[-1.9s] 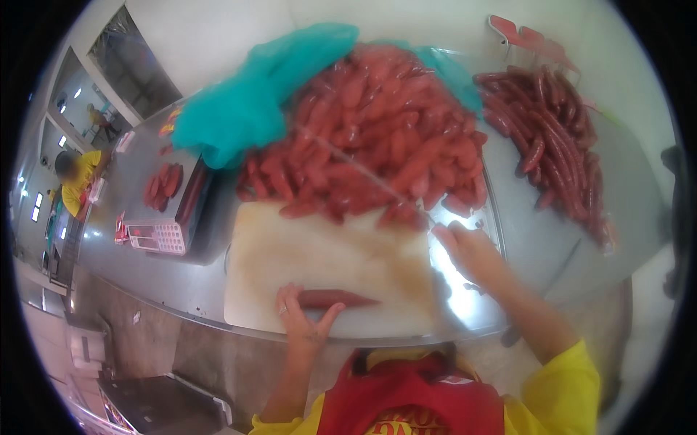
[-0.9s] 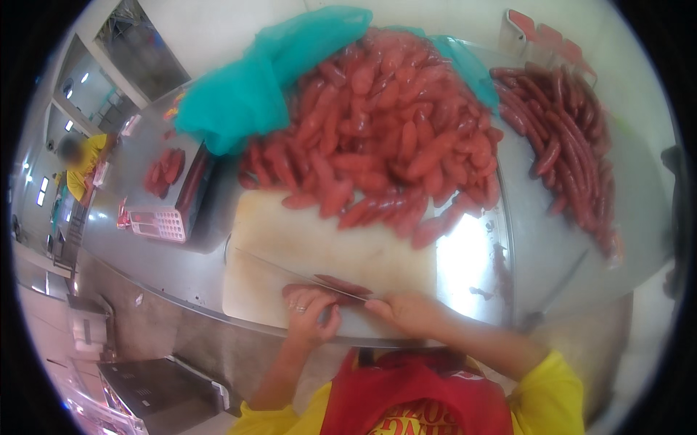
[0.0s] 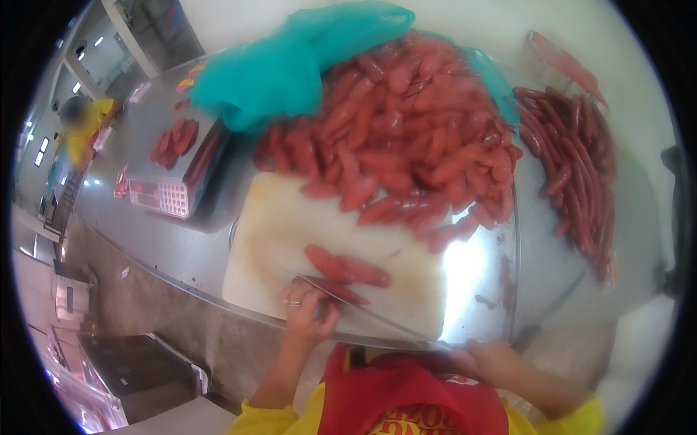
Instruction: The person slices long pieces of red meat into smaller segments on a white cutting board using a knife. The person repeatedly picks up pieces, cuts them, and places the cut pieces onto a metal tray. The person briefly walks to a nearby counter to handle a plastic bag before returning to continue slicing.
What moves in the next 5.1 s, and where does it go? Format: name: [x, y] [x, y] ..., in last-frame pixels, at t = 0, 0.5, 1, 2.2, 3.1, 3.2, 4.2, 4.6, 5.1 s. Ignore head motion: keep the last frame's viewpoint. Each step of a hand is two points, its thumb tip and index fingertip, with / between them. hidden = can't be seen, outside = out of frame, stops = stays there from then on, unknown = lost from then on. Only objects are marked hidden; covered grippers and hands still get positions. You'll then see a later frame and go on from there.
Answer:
long kitchen knife: [390, 323] [339, 291] [320, 287] [519, 245] [517, 278] [514, 269] [603, 302] [597, 296] [596, 277]
short red sausage: hidden hidden hidden hidden hidden hidden [535, 139] [521, 131] [527, 148]
left hand: [329, 305]/[325, 296] [319, 298]/[313, 291] [320, 299]/[313, 288] [443, 160]/[421, 108] [364, 179]/[342, 123] [359, 199]/[330, 138] [495, 81]/[488, 70] [523, 154]/[520, 138] [519, 147]/[514, 141]
right hand: [450, 355]/[466, 355] [400, 326]/[416, 332] [358, 311]/[378, 318] [517, 312]/[500, 330] [508, 340]/[487, 351] [507, 336]/[487, 349] [574, 358]/[552, 357] [578, 339]/[562, 341] [582, 321]/[568, 324]

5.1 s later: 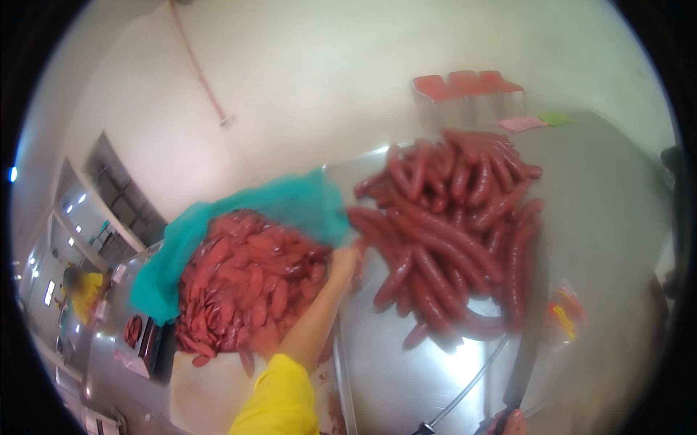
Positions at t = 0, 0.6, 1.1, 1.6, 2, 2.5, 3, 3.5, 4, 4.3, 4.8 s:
long kitchen knife: [529, 343] [352, 398] [251, 408] outside [224, 416] [233, 421] outside outside [221, 412] [272, 395] [326, 402]
short red sausage: [357, 261] [229, 413] [221, 422] [223, 419] [217, 418] [218, 418] [215, 419] [214, 419] [215, 412] [233, 399] [249, 376]
left hand: [358, 260]/[357, 254] [231, 415]/[227, 407] [230, 429]/[222, 420] [233, 429]/[227, 427] [232, 429]/[223, 426] [232, 428]/[224, 423] [225, 427]/[217, 421] [223, 425]/[213, 420] [229, 423]/[215, 416] [250, 408]/[238, 385] [257, 386]/[257, 369]
right hand: [513, 410]/[494, 419] outside outside outside [239, 427]/[265, 433] outside outside outside [242, 430]/outside [299, 434]/outside outside

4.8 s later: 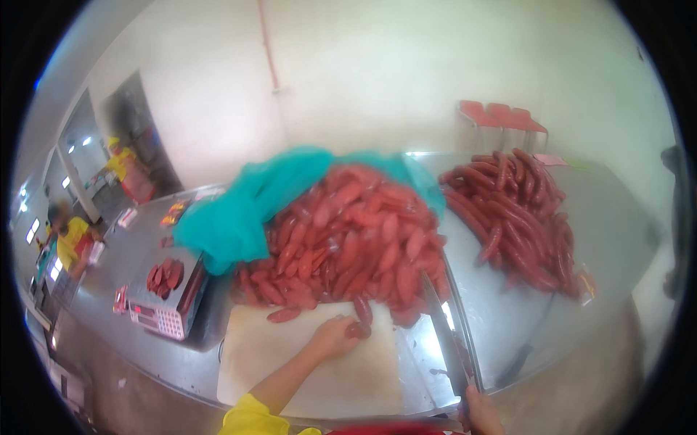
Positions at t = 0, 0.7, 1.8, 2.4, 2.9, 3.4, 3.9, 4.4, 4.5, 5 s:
long kitchen knife: [448, 343] [479, 354] [533, 352] [525, 341] [422, 358] [416, 357] [417, 390] [404, 374] [361, 371] [400, 386]
short red sausage: [356, 330] [379, 340] hidden hidden hidden hidden hidden hidden hidden hidden
long red sausage: [466, 217] [466, 217] [463, 221] [421, 266] [306, 371] [305, 363] [312, 383] [311, 379] [310, 379] [299, 380]
left hand: [358, 342]/[356, 324] [378, 347]/[386, 332] [479, 227]/[464, 226] [409, 241]/[414, 249] [307, 377]/[297, 384] [352, 375]/[338, 349] [347, 391]/[342, 382] stops
right hand: [469, 388]/[460, 407] [492, 399]/[473, 421] [535, 395]/[518, 415] [527, 395]/[506, 416] [460, 400]/[453, 419] [453, 400]/[447, 419] [452, 399]/[467, 402] [432, 376]/[451, 374] [396, 374]/[416, 376] [438, 391]/[461, 392]

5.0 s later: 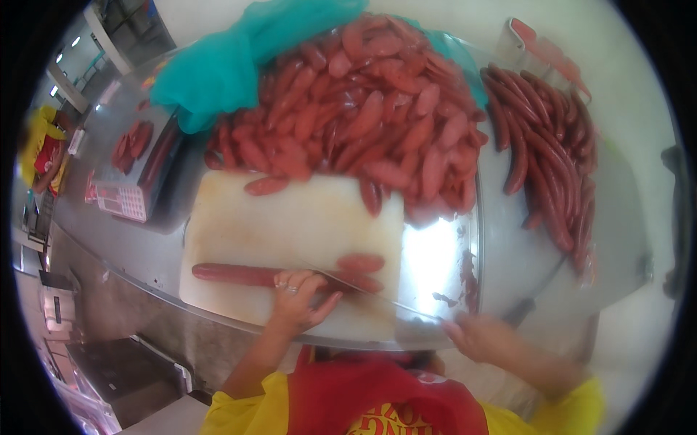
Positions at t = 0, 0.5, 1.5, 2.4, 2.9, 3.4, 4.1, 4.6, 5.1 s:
long kitchen knife: [394, 303] [384, 309] [328, 289] [328, 302] [328, 307] [317, 307] [303, 309] [289, 306] [228, 277]
long red sausage: [274, 277] [266, 277] [252, 279] [245, 284] [233, 279] [223, 280] [218, 278] [212, 280] [206, 279]
left hand: [333, 294]/[324, 283] [325, 292]/[315, 286] [299, 293]/[290, 287] [287, 298]/[279, 291] [267, 293]/[258, 287] [253, 290]/[243, 285] [242, 289]/[232, 284] [232, 288]/[219, 281] [223, 285]/[213, 282]
right hand: [438, 325]/[458, 329] [438, 338]/[458, 342] [364, 311]/[384, 314] [377, 336]/[400, 339] [374, 335]/[403, 337] [369, 337]/[395, 338] [358, 344]/[388, 346] [341, 339]/[367, 336] [270, 303]/[292, 301]

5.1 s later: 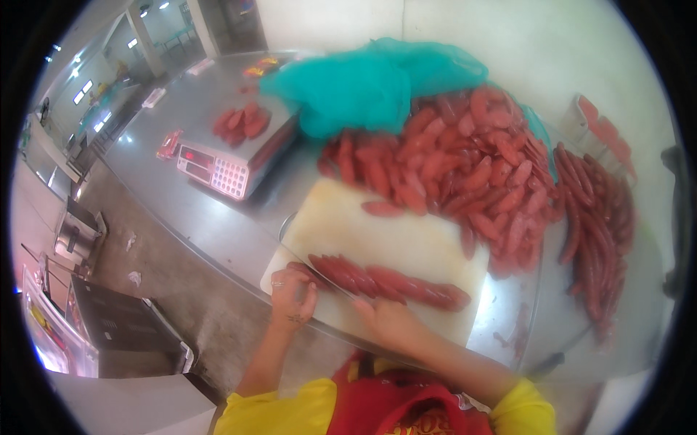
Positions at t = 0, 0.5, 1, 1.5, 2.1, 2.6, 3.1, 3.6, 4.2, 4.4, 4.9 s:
long kitchen knife: [325, 279] [342, 303] [411, 308] [458, 352] [546, 212] [553, 286] [594, 295] [599, 322] [597, 345] [590, 333] [496, 288]
bunch of red sausage slices: [387, 284] [387, 284] [386, 284] [432, 292] [505, 125] [508, 117] hidden hidden hidden hidden hidden
long red sausage: [559, 197] [559, 197] [559, 197] [559, 197] [559, 197] [559, 197] [559, 197] [559, 197] [570, 189] [513, 245] [382, 282]
left hand: [313, 286]/[306, 280] [309, 284]/[303, 277] [314, 261]/[306, 252] [435, 296]/[412, 263] [517, 145]/[498, 109] [522, 151]/[526, 127] [457, 327]/[451, 256] [560, 184]/[559, 174] [563, 198]/[554, 196] [511, 257]/[499, 245] [352, 284]/[359, 261]
right hand: [364, 313]/[378, 317] [381, 345]/[402, 348] [454, 335]/[454, 365] [484, 373]/[473, 403] [557, 243]/[529, 273] [546, 327]/[516, 345] [584, 343]/[560, 359] [588, 361]/[569, 372] [573, 389]/[550, 399] [564, 380]/[541, 389] [491, 360]/[464, 377]

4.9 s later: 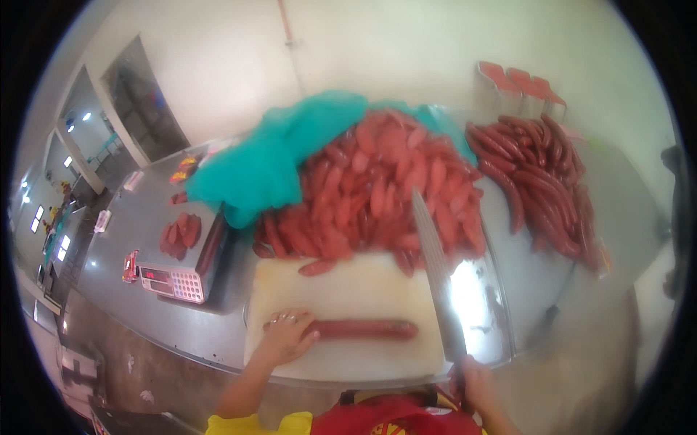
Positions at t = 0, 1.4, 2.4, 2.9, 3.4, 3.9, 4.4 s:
long kitchen knife: [442, 291] [439, 357] [369, 333] [382, 342] [405, 359] [395, 357] [342, 338]
long red sausage: [341, 328] [333, 335] [326, 338] [317, 337] [309, 338] [303, 338] [299, 338]
left hand: [318, 339]/[317, 318] [383, 350]/[378, 341] [368, 350]/[362, 343] [360, 350]/[353, 342] [355, 351]/[348, 344] [338, 349]/[333, 343] [332, 350]/[325, 344]
right hand: [467, 353]/[452, 377] [492, 373]/[508, 372] [401, 347]/[414, 351] [415, 358]/[434, 362] [451, 378]/[470, 378] [445, 380]/[466, 378] [396, 364]/[415, 365]

